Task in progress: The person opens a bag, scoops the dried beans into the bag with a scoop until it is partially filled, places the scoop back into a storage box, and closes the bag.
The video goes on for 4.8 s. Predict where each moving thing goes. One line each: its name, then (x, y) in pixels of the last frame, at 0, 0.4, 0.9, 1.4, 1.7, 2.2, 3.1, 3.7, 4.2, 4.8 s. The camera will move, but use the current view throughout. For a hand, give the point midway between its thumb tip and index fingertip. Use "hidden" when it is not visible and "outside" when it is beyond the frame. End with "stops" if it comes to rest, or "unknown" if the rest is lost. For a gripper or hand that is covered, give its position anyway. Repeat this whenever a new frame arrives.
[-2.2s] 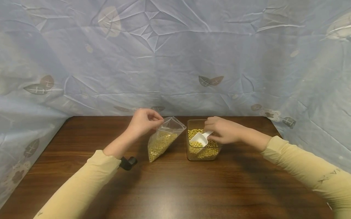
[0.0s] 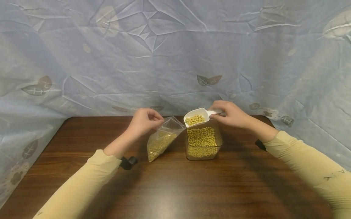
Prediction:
white plastic scoop: (200, 116) (186, 117) (189, 116) (207, 122) (206, 133) (201, 138) (205, 136) stops
left hand: (163, 122) (163, 121) (163, 122) (159, 121) (160, 124) (163, 126) (159, 114) (153, 111) (149, 119) (142, 126)
right hand: (208, 116) (194, 114) (197, 114) (214, 117) (212, 128) (205, 135) (168, 124) (163, 118) (164, 117) (167, 122)

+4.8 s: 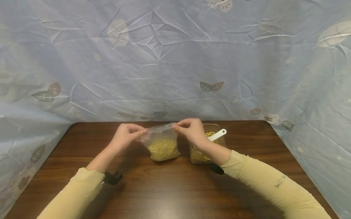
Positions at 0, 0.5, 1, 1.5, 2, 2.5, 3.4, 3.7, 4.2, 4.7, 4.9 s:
clear zip bag of beans: (162, 143) (157, 149) stops
left hand: (147, 131) (143, 134) (142, 134) (152, 130) (159, 131) (162, 131) (157, 132) (157, 132) (153, 133) stops
right hand: (172, 127) (168, 132) (167, 130) (168, 130) (167, 130) (166, 131) (166, 131) (164, 131) (163, 132) (159, 132) (159, 132)

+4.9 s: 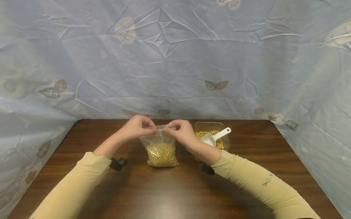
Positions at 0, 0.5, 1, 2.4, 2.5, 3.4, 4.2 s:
left hand: (156, 131) (156, 131) (153, 132) (146, 133) (147, 133) (145, 132) (144, 131)

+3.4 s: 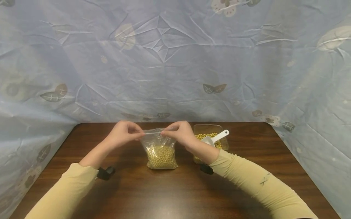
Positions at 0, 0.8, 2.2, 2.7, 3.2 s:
left hand: (144, 135) (143, 135) (153, 152) stops
right hand: (162, 133) (165, 131) (171, 153) (171, 150) (171, 149)

